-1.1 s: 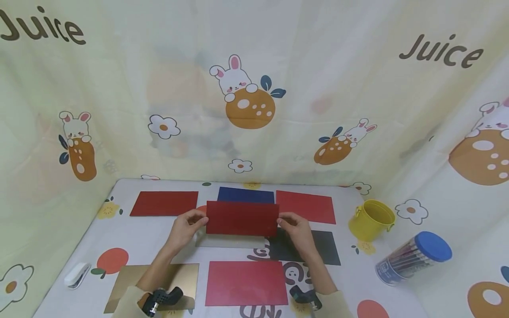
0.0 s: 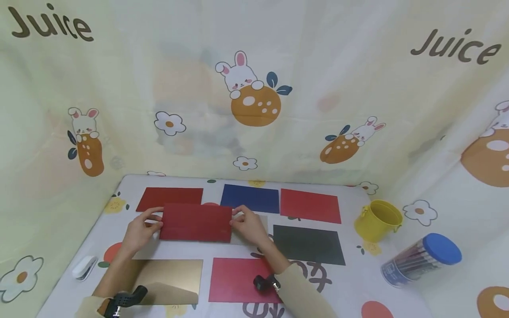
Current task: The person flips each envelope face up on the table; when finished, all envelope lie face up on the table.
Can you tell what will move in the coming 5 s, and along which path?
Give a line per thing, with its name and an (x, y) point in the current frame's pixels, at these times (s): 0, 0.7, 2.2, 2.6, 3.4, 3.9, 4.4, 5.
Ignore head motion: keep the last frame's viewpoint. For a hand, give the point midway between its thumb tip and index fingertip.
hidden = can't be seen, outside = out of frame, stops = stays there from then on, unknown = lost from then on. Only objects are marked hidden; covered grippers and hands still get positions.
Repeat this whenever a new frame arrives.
dark red envelope: (196, 223) (167, 228) (161, 235) stops
dark red envelope: (170, 198) (170, 198) (170, 198) (170, 198) (172, 201) (177, 200) (178, 202) (184, 199)
left hand: (175, 214) (146, 222) (148, 208) (154, 203) (151, 203) (157, 204) (157, 205) (164, 203)
right hand: (241, 217) (214, 219) (207, 212) (207, 207) (211, 206) (214, 207) (215, 209) (221, 204)

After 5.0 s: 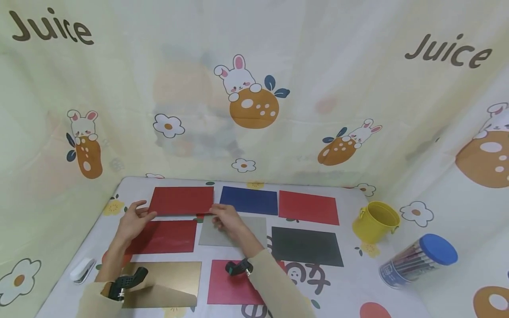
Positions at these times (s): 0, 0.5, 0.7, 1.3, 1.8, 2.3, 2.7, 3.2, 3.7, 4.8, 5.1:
dark red envelope: (182, 201) (200, 193) (211, 193) (237, 200) (238, 201) (237, 205) (237, 207) (237, 209) (236, 207) (210, 203) (196, 201)
left hand: (163, 205) (181, 200) (191, 201) (214, 205) (212, 203) (211, 203) (211, 203) (213, 204) (210, 204) (191, 206) (179, 205)
right hand: (220, 206) (241, 201) (250, 201) (277, 207) (281, 205) (281, 206) (279, 206) (279, 206) (278, 204) (251, 203) (237, 201)

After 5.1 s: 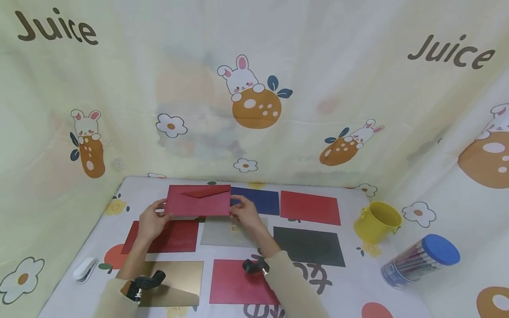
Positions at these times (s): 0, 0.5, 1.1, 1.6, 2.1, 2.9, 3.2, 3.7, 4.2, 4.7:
dark red envelope: (198, 201) (183, 200) (176, 201) stops
blue envelope: (254, 201) (254, 201) (254, 201) (254, 201) (254, 201) (250, 200) (249, 199) (247, 199) (244, 199) (239, 206)
left hand: (181, 205) (165, 204) (157, 208) (156, 208) (182, 199) (232, 202) (233, 202) (233, 201) (224, 198) (219, 206)
right hand: (239, 201) (224, 206) (216, 209) (217, 209) (233, 206) (287, 204) (286, 205) (285, 203) (285, 201) (281, 205)

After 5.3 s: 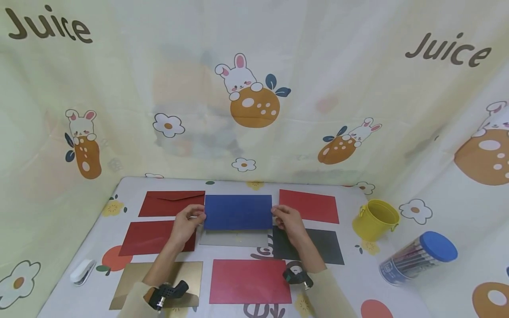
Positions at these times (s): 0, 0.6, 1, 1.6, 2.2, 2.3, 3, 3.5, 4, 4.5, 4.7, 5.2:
blue envelope: (239, 212) (239, 207) (239, 209) (238, 209) (239, 206) (240, 205) (240, 197) stops
left hand: (215, 210) (213, 207) (213, 207) (213, 206) (215, 205) (216, 205) (217, 196) (217, 198) (216, 200) (222, 198) (237, 199) (272, 203)
right hand: (279, 208) (280, 204) (281, 203) (281, 203) (280, 203) (280, 203) (278, 197) (277, 198) (278, 201) (290, 199) (308, 198) (343, 207)

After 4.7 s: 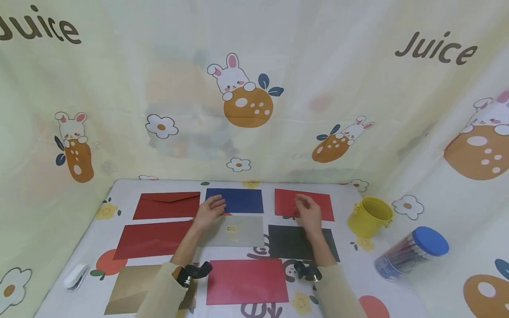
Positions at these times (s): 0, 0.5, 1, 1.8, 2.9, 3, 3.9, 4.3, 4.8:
bright red envelope: (304, 204) (304, 204) (304, 204) (301, 204) (295, 209) (293, 209) (255, 213) (248, 215) (248, 211)
left hand: (232, 200) (267, 202) (282, 206) (282, 207) (277, 203) (275, 204) (234, 210) (225, 210) (224, 206)
right hand: (303, 197) (337, 205) (339, 208) (337, 209) (333, 209) (332, 208) (294, 210) (287, 210) (289, 210)

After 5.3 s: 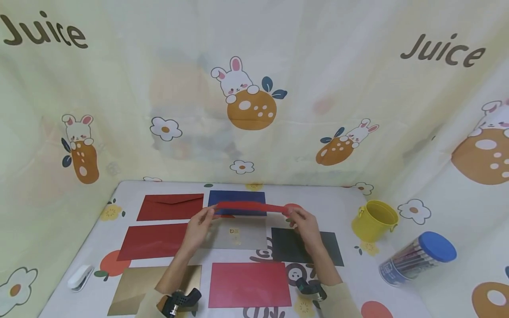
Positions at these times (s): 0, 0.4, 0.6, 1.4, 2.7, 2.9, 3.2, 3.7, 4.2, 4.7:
bright red envelope: (251, 207) (257, 210) (261, 210) (291, 208) (298, 211) stops
left hand: (226, 205) (233, 213) (237, 215) (267, 213) (275, 219) (273, 224) (274, 233) stops
right hand: (294, 208) (298, 209) (301, 210) (329, 208) (339, 218) (343, 227) (347, 234) (345, 233) (345, 232) (344, 229)

